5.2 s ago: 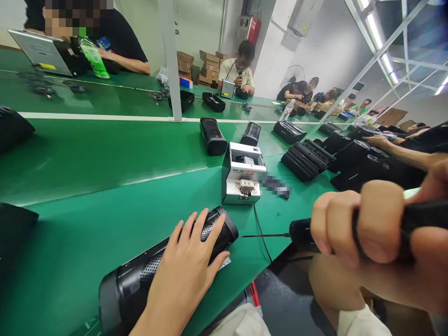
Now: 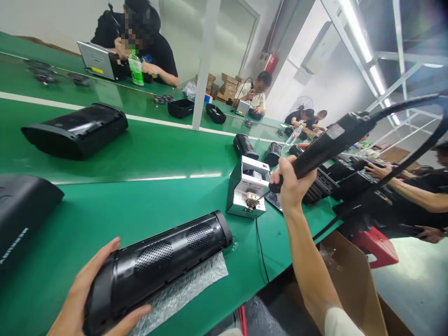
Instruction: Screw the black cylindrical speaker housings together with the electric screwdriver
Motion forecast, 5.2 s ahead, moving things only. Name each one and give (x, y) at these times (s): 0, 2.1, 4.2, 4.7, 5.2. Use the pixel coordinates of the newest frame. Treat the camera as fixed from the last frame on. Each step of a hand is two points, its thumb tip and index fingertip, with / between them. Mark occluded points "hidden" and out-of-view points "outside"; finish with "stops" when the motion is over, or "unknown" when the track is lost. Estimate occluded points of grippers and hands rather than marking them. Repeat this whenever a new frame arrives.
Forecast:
black electric screwdriver: (318, 153) (351, 192) hidden (120, 301) (366, 147)
left hand: (140, 289)/(113, 245) (148, 287)/(125, 246) unknown
right hand: (281, 156)/(298, 153) (277, 182)/(314, 159) unknown

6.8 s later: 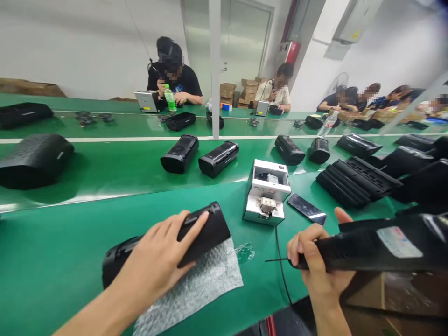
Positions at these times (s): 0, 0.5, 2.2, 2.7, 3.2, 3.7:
black electric screwdriver: (371, 247) (343, 119) (289, 173) (319, 158) (330, 137) (236, 157)
black cylindrical speaker housing: (168, 248) hidden (185, 284) (180, 280) (179, 279) (187, 283)
right hand: (309, 233)/(345, 206) (276, 154)/(296, 131) (220, 213)/(230, 206) (258, 176)/(270, 179) (272, 165)/(291, 148) (204, 178)/(212, 161)

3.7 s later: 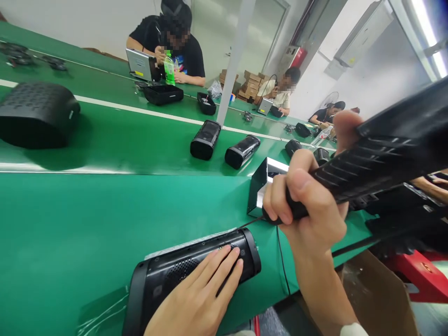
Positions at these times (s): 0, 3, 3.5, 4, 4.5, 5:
black electric screwdriver: (378, 159) (327, 188) (415, 172) (392, 162) (329, 170) (306, 168)
left hand: (237, 290)/(243, 260) (217, 265)/(229, 265) unknown
right hand: (284, 171)/(319, 156) (280, 173)/(307, 180) (335, 167)/(372, 161) (318, 173)/(340, 167) (259, 173)/(298, 136) (226, 198)/(248, 172)

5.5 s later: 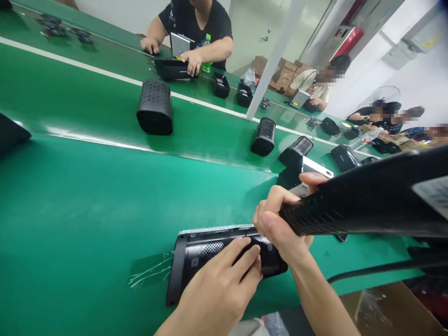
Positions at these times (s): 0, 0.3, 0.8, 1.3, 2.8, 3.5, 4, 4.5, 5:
black electric screwdriver: (371, 198) outside outside hidden (319, 182) outside hidden hidden hidden
right hand: (254, 214)/(268, 205) (327, 192)/(342, 183) (371, 168)/(403, 160) (412, 164)/(429, 201) (198, 221)/(222, 222) (380, 166)/(417, 151) (423, 181)/outside unknown

